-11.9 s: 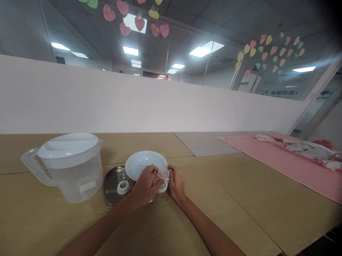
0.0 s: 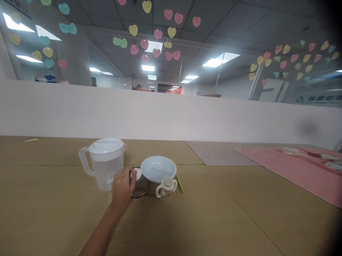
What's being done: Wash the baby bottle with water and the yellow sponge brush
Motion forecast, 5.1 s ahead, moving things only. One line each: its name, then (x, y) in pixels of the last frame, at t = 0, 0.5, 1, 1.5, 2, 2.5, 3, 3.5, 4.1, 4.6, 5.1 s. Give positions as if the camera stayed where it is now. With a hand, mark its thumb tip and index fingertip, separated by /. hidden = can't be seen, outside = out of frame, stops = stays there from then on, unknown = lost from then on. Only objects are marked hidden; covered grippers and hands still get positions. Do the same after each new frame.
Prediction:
white screw ring: (137, 174) (166, 174) (171, 171) (171, 172) (178, 174) (170, 181) (167, 182) stops
clear silicone nipple: hidden hidden (167, 169) (166, 168) (177, 171) (171, 176) (169, 177) stops
left hand: (136, 174)/(136, 174) (160, 175)/(162, 171) (163, 168)/(165, 167) (164, 161)/(165, 166) (166, 185)/(163, 170) (165, 194)/(162, 177) (166, 194)/(164, 178) (165, 195)/(163, 178) (164, 195)/(163, 178) (165, 191)/(165, 178) (163, 191)/(163, 178)

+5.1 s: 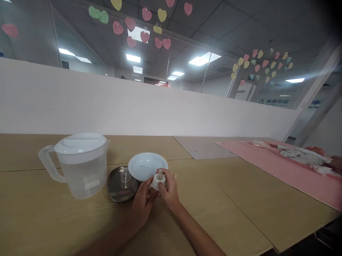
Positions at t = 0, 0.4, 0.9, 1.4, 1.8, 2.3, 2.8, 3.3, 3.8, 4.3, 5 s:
clear silicone nipple: (160, 175) (160, 174) (158, 175) (160, 175) hidden hidden hidden hidden (155, 181) (155, 178) (153, 178)
clear bottle cap: (124, 176) (124, 176) (124, 176) (124, 169) (123, 165) (163, 173) (160, 176) (160, 176) (155, 179) (157, 178) (173, 166)
left hand: (155, 190)/(154, 176) (154, 191)/(154, 177) (153, 192)/(152, 178) (127, 167)/(128, 156) (122, 169)/(126, 155) (160, 179)/(168, 166) (159, 180)/(161, 164) (159, 182)/(162, 170) (154, 199)/(146, 175) stops
right hand: (159, 181)/(158, 172) (155, 180)/(154, 173) (154, 180)/(158, 167) (157, 181)/(157, 171) (160, 180)/(161, 168) (161, 181)/(167, 167) (158, 182)/(163, 173) (157, 183)/(161, 174) (156, 187)/(158, 178) (151, 183)/(155, 171) (166, 169)/(174, 158)

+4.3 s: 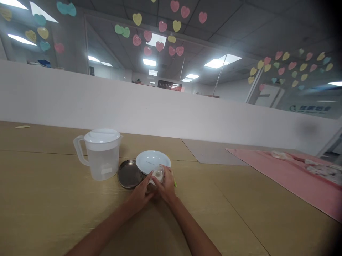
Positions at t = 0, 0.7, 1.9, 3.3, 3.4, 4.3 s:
clear baby bottle with white handles: (153, 186) (152, 184) (147, 184) (148, 182) (148, 182) (150, 177)
white screw ring: (158, 176) (156, 176) (153, 176) (165, 161) (168, 153) (153, 162)
clear silicone nipple: (158, 173) (156, 172) (153, 172) (168, 158) (171, 151) (152, 159)
clear bottle cap: (159, 172) (173, 163) (148, 164) (148, 164) (148, 164) hidden
left hand: (153, 190)/(153, 171) (153, 190)/(152, 169) (153, 186)/(151, 173) (153, 187)/(152, 173) (153, 187)/(152, 173) (151, 182)/(148, 170)
right hand: (154, 175)/(158, 166) (167, 165)/(176, 156) (148, 177)/(151, 170) (160, 162)/(163, 153) (163, 155)/(166, 147) (149, 165)/(149, 162)

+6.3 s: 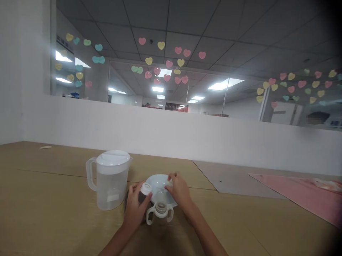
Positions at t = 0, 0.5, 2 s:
white screw ring: (146, 189) (156, 193) hidden
clear silicone nipple: (170, 182) (170, 193) hidden
translucent pitcher with white lid: (112, 180) (112, 180) (117, 172)
left hand: (149, 192)/(147, 182) (156, 194)/(155, 190) (122, 186)/(100, 172)
right hand: (166, 187)/(167, 181) (171, 197)/(172, 191) (191, 199)/(189, 203)

